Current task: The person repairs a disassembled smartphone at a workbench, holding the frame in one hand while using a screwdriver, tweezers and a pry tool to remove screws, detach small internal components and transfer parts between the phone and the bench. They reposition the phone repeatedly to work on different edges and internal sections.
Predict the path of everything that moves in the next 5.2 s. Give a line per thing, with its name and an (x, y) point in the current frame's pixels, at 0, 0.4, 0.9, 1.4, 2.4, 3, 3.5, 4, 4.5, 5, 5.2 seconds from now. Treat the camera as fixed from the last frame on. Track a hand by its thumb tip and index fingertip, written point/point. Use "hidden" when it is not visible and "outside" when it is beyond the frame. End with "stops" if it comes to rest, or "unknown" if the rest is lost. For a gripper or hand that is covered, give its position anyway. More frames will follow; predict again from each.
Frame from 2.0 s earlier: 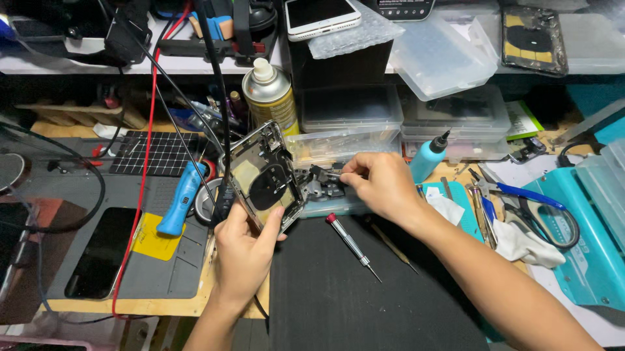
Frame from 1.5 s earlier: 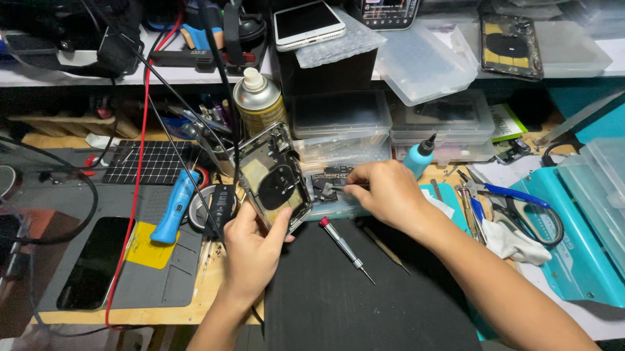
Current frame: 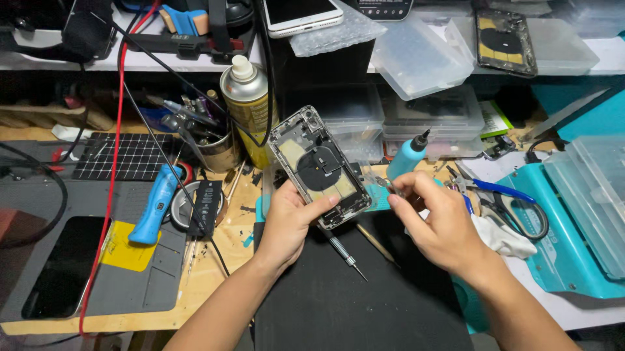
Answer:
disassembled smartphone frame: (318, 168) (318, 170) (320, 172) (319, 172) (322, 175) (332, 182) stops
curved metal tweezers: (393, 189) (378, 211) (374, 208) (372, 210) (378, 211) (380, 216) stops
left hand: (336, 195)/(333, 172) (335, 200)/(337, 184) (337, 201)/(339, 188) (336, 200)/(338, 188) (338, 203)/(340, 193) (346, 211)/(348, 202) stops
right hand: (393, 200)/(397, 189) (380, 220)/(380, 208) (380, 215)/(378, 202) (377, 216)/(377, 205) (382, 215)/(381, 204) (386, 218)/(386, 213) (386, 219)/(384, 214) (386, 219)/(384, 216) (387, 217)/(386, 209) (385, 219)/(385, 213) (387, 220)/(385, 215)

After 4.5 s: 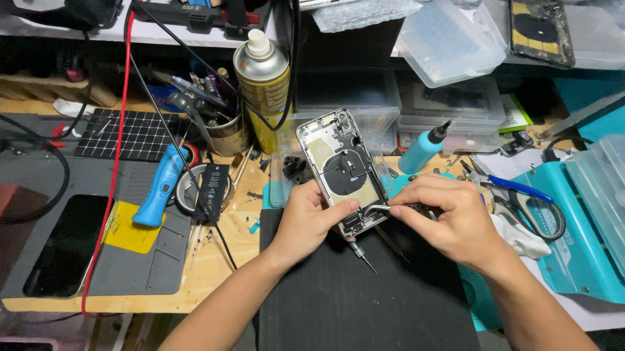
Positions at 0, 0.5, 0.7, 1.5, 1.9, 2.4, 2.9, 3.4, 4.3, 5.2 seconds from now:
disassembled smartphone frame: (343, 173) (345, 174) (347, 175) (319, 152) (314, 159) (317, 159) (256, 180) (245, 176) (291, 160) (332, 150)
curved metal tweezers: (391, 209) (391, 211) (391, 212) (391, 193) (379, 198) (386, 195) (410, 158) (383, 174) (399, 203) (415, 230)
small black rectangular phone component: hidden hidden hidden hidden hidden hidden (379, 155) (356, 179) hidden hidden
left hand: (354, 202)/(357, 191) (355, 204)/(358, 194) (356, 205)/(361, 194) (341, 182)/(340, 171) (337, 189)/(335, 189) (337, 189)/(334, 186) (283, 209)/(281, 200) (272, 203)/(274, 198) (301, 179)/(319, 172) (354, 177)/(368, 176)
right hand: (398, 210)/(397, 203) (395, 213)/(397, 207) (397, 214)/(396, 209) (395, 201)/(394, 190) (382, 203)/(383, 192) (393, 199)/(395, 194) (411, 161)/(413, 157) (384, 178)/(388, 175) (402, 215)/(407, 206) (442, 196)/(443, 192)

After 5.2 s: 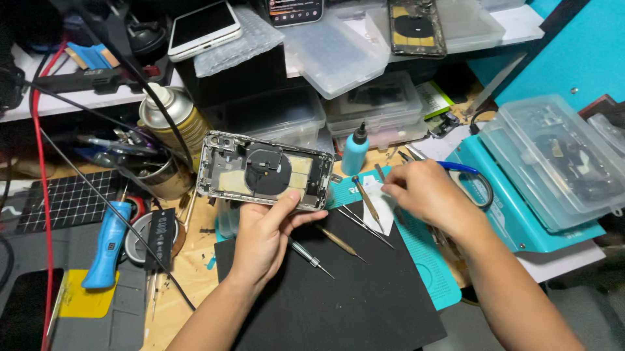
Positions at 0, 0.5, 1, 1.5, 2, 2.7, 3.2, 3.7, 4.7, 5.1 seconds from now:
disassembled smartphone frame: (266, 172) (260, 174) (234, 166) (228, 172) (233, 177) (238, 176) (245, 178) stops
brass screwdriver with blue band: (368, 202) (365, 178) (325, 187) (277, 219) (271, 218) (276, 219) (289, 219) (282, 217) stops
left hand: (292, 192)/(307, 188) (283, 196)/(302, 178) (266, 201)/(277, 158) (186, 207)/(260, 139) (199, 219)/(266, 157) (204, 213)/(267, 153) (217, 215)/(280, 162) (228, 213)/(278, 170) (223, 218)/(273, 167) (226, 211)/(277, 167)
right hand: (388, 188)/(389, 184) (371, 193)/(380, 187) (360, 188)/(376, 182) (327, 223)/(318, 207) (319, 226)/(310, 212) (317, 225)/(310, 212) (317, 222)/(311, 214) (300, 220)/(305, 208) (304, 211)/(305, 219) (302, 210)/(303, 213)

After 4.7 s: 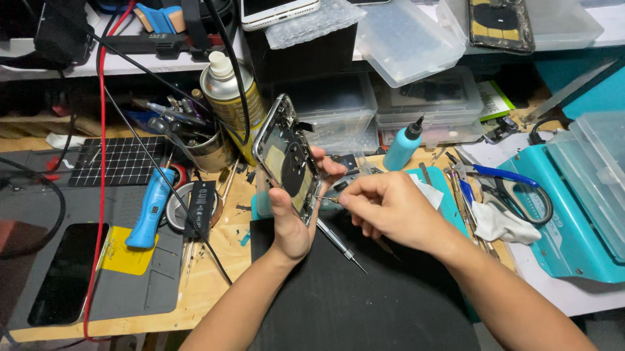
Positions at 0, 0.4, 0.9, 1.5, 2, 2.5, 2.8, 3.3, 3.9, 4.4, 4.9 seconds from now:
disassembled smartphone frame: (288, 159) (291, 160) (291, 160) (288, 157) (286, 156) (285, 162) (245, 165) (284, 158) (300, 159) (294, 168) (270, 210)
brass screwdriver with blue band: (340, 201) (344, 201) (341, 202) (360, 197) (371, 197) (371, 161) (371, 135) (389, 135) (397, 180) (388, 191) hidden
left hand: (271, 199)/(320, 153) (272, 191)/(322, 154) (271, 191)/(321, 154) (261, 179)/(320, 149) (249, 167)/(321, 144) (255, 171)/(318, 149) (212, 181)/(279, 148) (238, 162)/(318, 146) (255, 160)/(332, 149) (282, 180)/(322, 168) (313, 240)/(273, 180)
right hand: (344, 201)/(343, 210) (343, 201)/(342, 203) (346, 197)/(343, 203) (351, 200)/(349, 182) (361, 201)/(360, 191) (364, 172)/(363, 159) (365, 139)/(366, 141) (382, 134)/(383, 138) (394, 197)/(405, 189) (394, 198)/(398, 193) (339, 230)/(342, 220)

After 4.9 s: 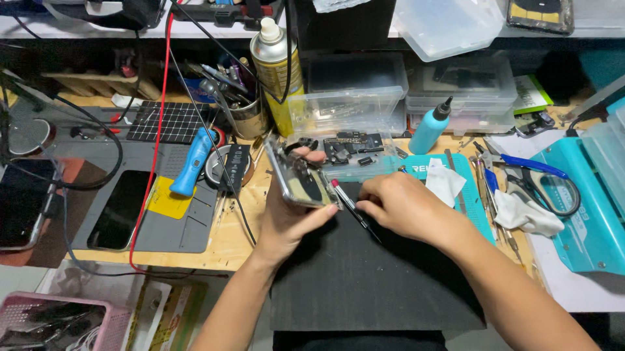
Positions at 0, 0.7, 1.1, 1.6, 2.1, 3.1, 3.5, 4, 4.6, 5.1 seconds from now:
disassembled smartphone frame: (299, 175) (304, 193) (305, 195) (345, 195) (316, 189) (350, 218) (349, 222) (349, 221) stops
plain brass screwdriver: (394, 213) (394, 213) (394, 213) (394, 213) (379, 196) (394, 168) (389, 175) (389, 173) (382, 172) (378, 174)
left hand: (335, 208)/(305, 148) (325, 211)/(307, 162) (322, 217)/(310, 165) (291, 154)/(323, 146) (281, 151)/(331, 154) (326, 154)/(390, 186) (330, 157)/(391, 190) (331, 158)/(390, 190) (332, 158)/(387, 189) (329, 160)/(385, 190)
right hand: (361, 207)/(364, 199) (382, 201)/(359, 154) (381, 213)/(362, 155) (404, 153)/(382, 133) (376, 199)/(393, 193) (393, 174)/(392, 160) (387, 178)/(393, 168) (386, 178)/(390, 166) (372, 178)/(381, 168) (369, 176)/(375, 170)

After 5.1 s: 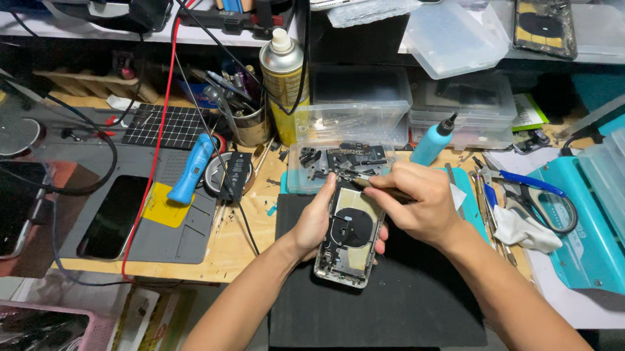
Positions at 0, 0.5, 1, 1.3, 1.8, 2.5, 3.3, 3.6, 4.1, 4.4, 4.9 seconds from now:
disassembled smartphone frame: (350, 229) (349, 226) (347, 223) (347, 219) (347, 218) (345, 217) (344, 215) (329, 203) (262, 192) (269, 195) (334, 202)
plain brass screwdriver: (381, 188) (381, 185) (384, 183) (379, 181) (381, 179) (378, 179) (373, 179) (415, 163) (371, 136) (387, 134) (430, 135)
left hand: (331, 171)/(385, 203) (331, 171)/(384, 205) (328, 172)/(380, 196) (324, 169)/(379, 194) (323, 167)/(379, 191) (320, 167)/(372, 194) (318, 169)/(369, 188) (290, 163)/(350, 170) (209, 162)/(269, 150) (221, 161)/(284, 156) (303, 152)/(362, 169)
right hand: (370, 189)/(377, 183) (372, 190)/(377, 178) (372, 185)/(380, 179) (369, 187)/(370, 179) (369, 184)/(370, 177) (369, 177)/(367, 176) (378, 180)/(371, 174) (405, 161)/(409, 154) (370, 141)/(366, 136) (386, 132)/(387, 137) (411, 142)/(415, 138)

